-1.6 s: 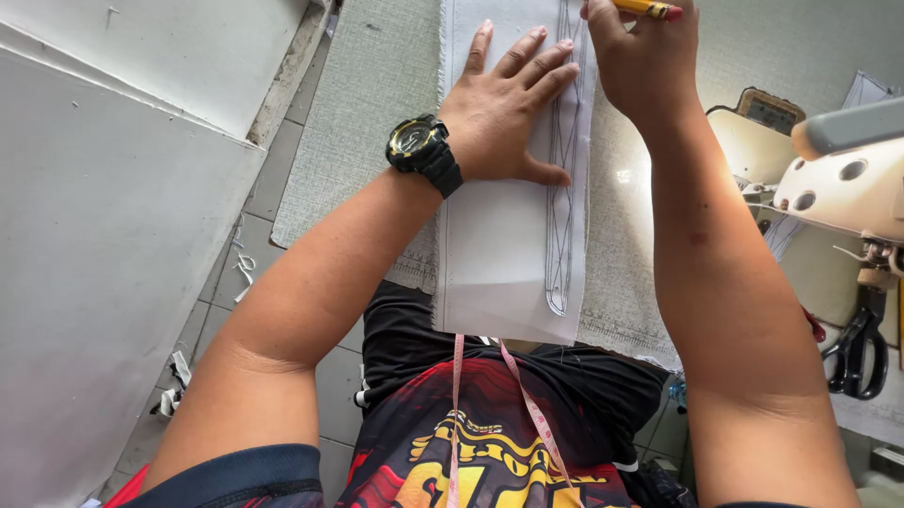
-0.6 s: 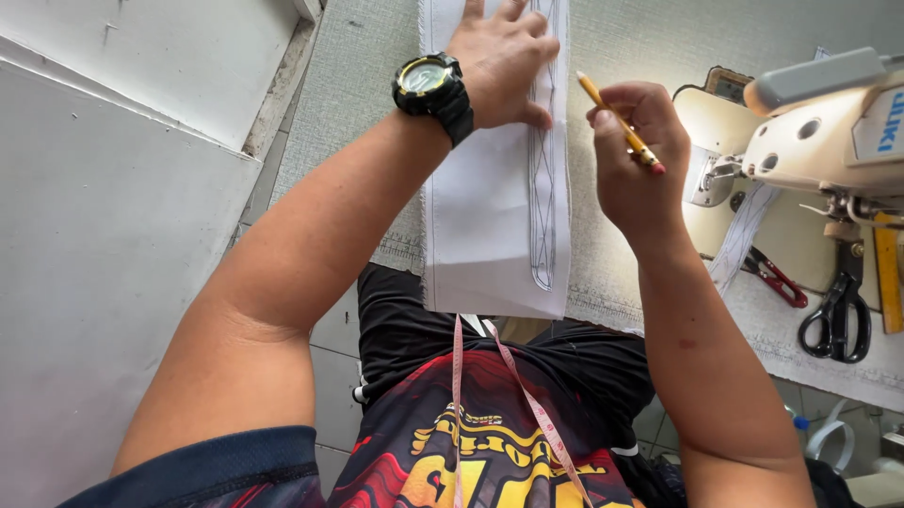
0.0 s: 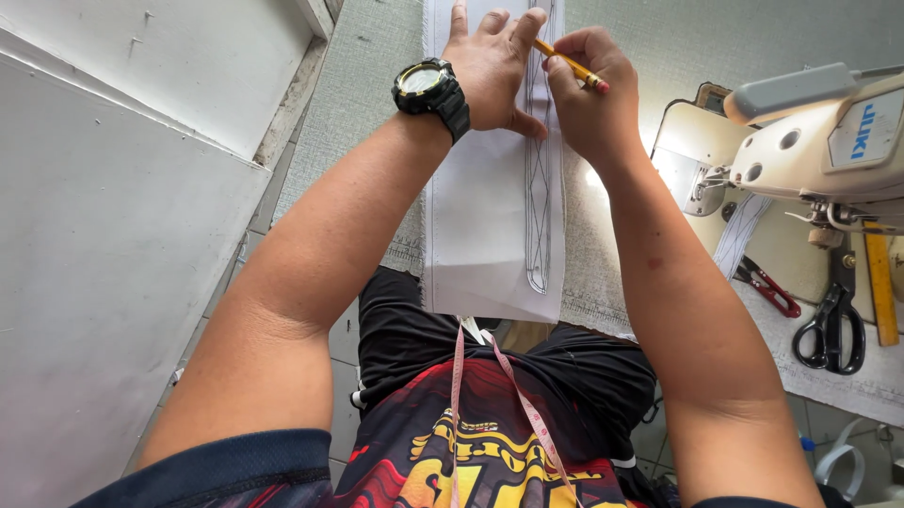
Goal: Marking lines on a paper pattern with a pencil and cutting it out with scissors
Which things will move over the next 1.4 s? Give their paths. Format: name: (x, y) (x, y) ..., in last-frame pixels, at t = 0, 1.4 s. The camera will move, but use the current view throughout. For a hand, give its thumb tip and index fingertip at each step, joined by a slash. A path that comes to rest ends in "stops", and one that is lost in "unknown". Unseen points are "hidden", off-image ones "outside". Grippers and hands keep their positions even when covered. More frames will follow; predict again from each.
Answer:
yellow pencil: (569, 63) (589, 136)
left hand: (549, 141)/(539, 16) (541, 239)/(540, 134)
right hand: (553, 64)/(555, 59) (578, 136)/(576, 126)

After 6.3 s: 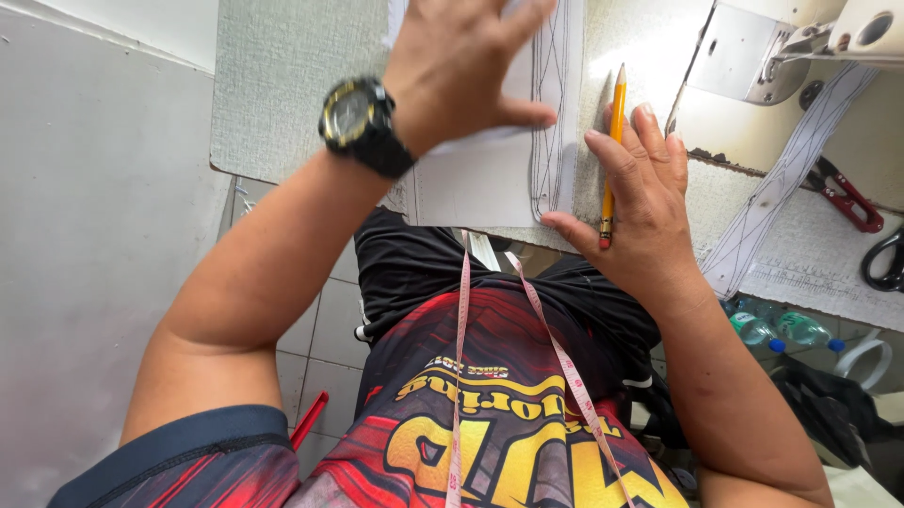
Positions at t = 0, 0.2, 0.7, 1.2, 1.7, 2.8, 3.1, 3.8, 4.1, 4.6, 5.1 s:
yellow pencil: (613, 155) (614, 155) (623, 143) (623, 30) (608, 146) (599, 280) (619, 312) (582, 280) (573, 264) (593, 277) (649, 299)
wide white fabric pattern piece: (487, 78) (486, 66) (489, 59) (486, 55) (485, 61) (478, 79) (478, 80) (467, 68) stops
narrow white strip with zigzag stitching: (548, 56) (550, 44) (551, 38) (550, 32) (548, 37) (564, 70) (564, 78) (544, 203) (544, 204) (545, 207) (557, 152)
left hand: (550, 126)/(547, 15) (555, 129)/(554, 27) (549, 156)/(554, 24) (551, 170)/(557, 28) (546, 186)/(551, 33) (551, 219)/(552, 35) (551, 220)/(554, 30) (551, 100)/(562, 30) (562, 88)/(566, 31) (543, 200)/(564, 35) (543, 214)/(565, 35)
right hand: (546, 220)/(590, 142) (548, 219)/(591, 143) (562, 190)/(599, 119) (608, 26)/(601, 0) (594, 146)/(583, 122) (579, 263)/(579, 249) (594, 285)/(589, 278) (563, 253)/(560, 249) (555, 237)/(550, 235) (572, 252)/(565, 253) (617, 269)/(608, 268)

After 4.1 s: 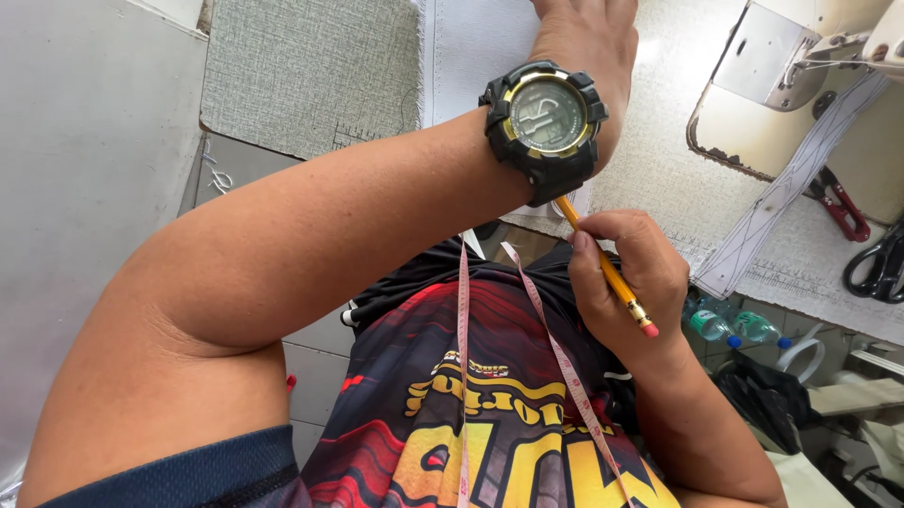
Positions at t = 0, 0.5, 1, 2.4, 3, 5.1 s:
yellow pencil: (605, 262) (622, 277) (680, 302) (626, 226) (626, 231) outside
wide white fabric pattern piece: (487, 49) (493, 54) (493, 53) (506, 54) (509, 56) (511, 41)
narrow white strip with zigzag stitching: (562, 199) (562, 201) (581, 146) (584, 46) (588, 40) (581, 11)
left hand: (595, 80)/(602, 20) (560, 194)/(600, 24) (560, 208)/(602, 24) (558, 211)/(582, 44) (575, 135)/(582, 52) (574, 117)/outside
right hand: (587, 234)/(582, 232) (601, 250)/(593, 251) (649, 270)/(638, 268) (604, 185)/(598, 199) (611, 201)/(603, 207) outside

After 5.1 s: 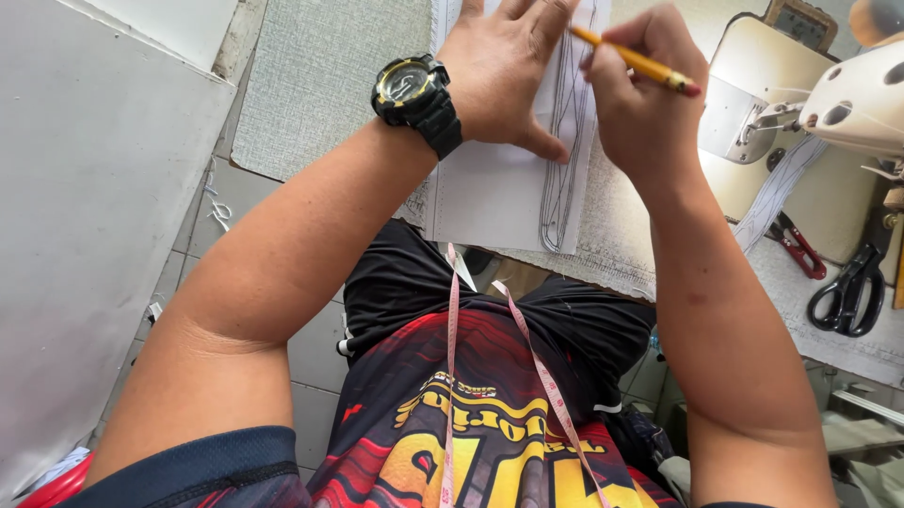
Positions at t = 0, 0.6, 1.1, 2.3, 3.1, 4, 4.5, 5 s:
yellow pencil: (634, 61) (635, 148) (626, 214) (621, 314) (600, 302) (721, 211) (703, 294) (689, 276)
wide white fabric pattern piece: (508, 99) (513, 96) (510, 97) (503, 104) (500, 113) (456, 97) (455, 158) (460, 151)
narrow white strip with zigzag stitching: (568, 78) (566, 79) (572, 79) (562, 94) (561, 110) (522, 6) (466, 43) (466, 43)
left hand: (563, 164)/outside (561, 193)/(581, 65) (555, 231)/(567, 88) (576, 225)/(569, 95) (577, 224)/(568, 90) (559, 257)/(588, 183) (605, 244)/(635, 194) (609, 239)/(640, 192)
right hand: (608, 49)/(607, 49) (606, 132)/(604, 137) (594, 210)/(596, 220) (596, 267)/(601, 263) (578, 255)/(584, 258) (719, 157)/(719, 130) (672, 248)/(671, 246) (661, 229)/(659, 228)

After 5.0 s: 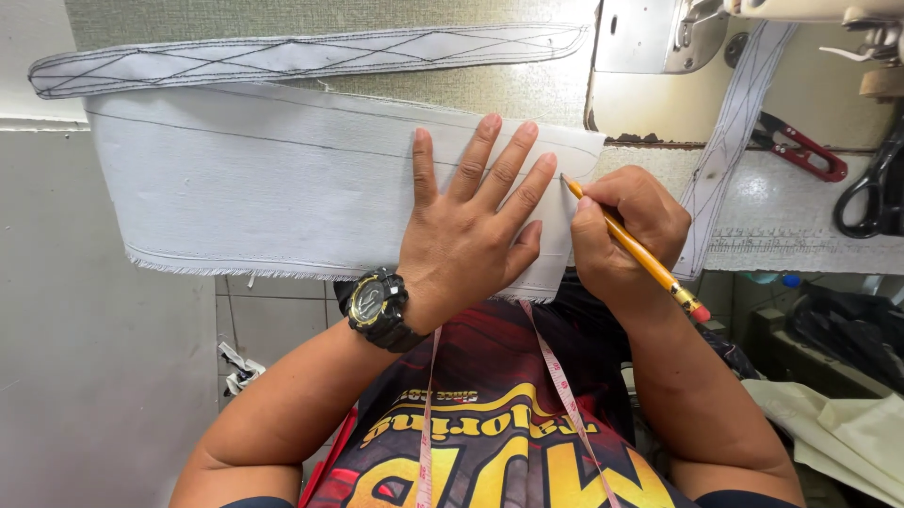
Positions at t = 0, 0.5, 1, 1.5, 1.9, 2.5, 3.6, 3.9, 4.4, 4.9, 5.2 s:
yellow pencil: (634, 247) (639, 244) (638, 241) (655, 240) (500, 266) (517, 198) (451, 96) (399, 175) (360, 225) (327, 203) (326, 201)
wide white fabric pattern piece: (336, 183) (337, 183) (337, 183) (340, 191) (354, 199) (351, 183) (388, 89) (409, 68) (430, 77) (388, 93) (354, 102)
narrow white strip with zigzag stitching: (311, 55) (311, 55) (311, 55) (311, 55) (296, 36) (267, 105) outside (54, 224) (167, 136) stops
left hand: (540, 222)/(556, 161) (540, 219)/(553, 159) (540, 219)/(553, 159) (539, 221)/(549, 159) (356, 51)/outside (300, 112)/(274, 89) outside/(6, 246) (65, 231)/(58, 219) (254, 168)/(145, 121) (262, 165)/(143, 132) (264, 168)/(134, 133)
right hand: (592, 197)/(587, 199) (592, 194)/(586, 195) (592, 193)/(586, 194) (615, 183)/(609, 177) (471, 249)/(470, 213) (491, 184)/(480, 147) (417, 119)/(398, 29) (366, 197)/(342, 126) (307, 202)/(282, 191) (278, 205)/(272, 210) (278, 198)/(273, 205)

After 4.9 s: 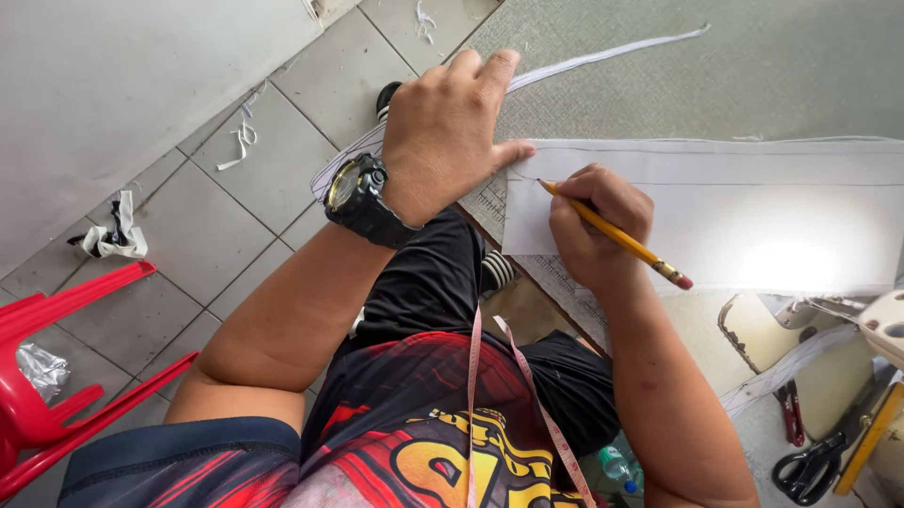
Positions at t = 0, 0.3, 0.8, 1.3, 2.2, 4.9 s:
yellow pencil: (614, 234) (609, 231) (616, 232) (612, 228) (653, 218) outside
wide white fabric pattern piece: (720, 214) (704, 204) (698, 203) (699, 203) (729, 202) outside
left hand: (536, 155)/(506, 66) (536, 158)/(506, 62) (536, 157)/(508, 66) (535, 157)/(512, 63) (545, 127)/(518, 51) outside/(811, 314)
right hand: (561, 200)/(559, 201) (556, 193)/(556, 196) (557, 190)/(560, 197) (558, 186)/(561, 193) (605, 165)/(594, 156) outside

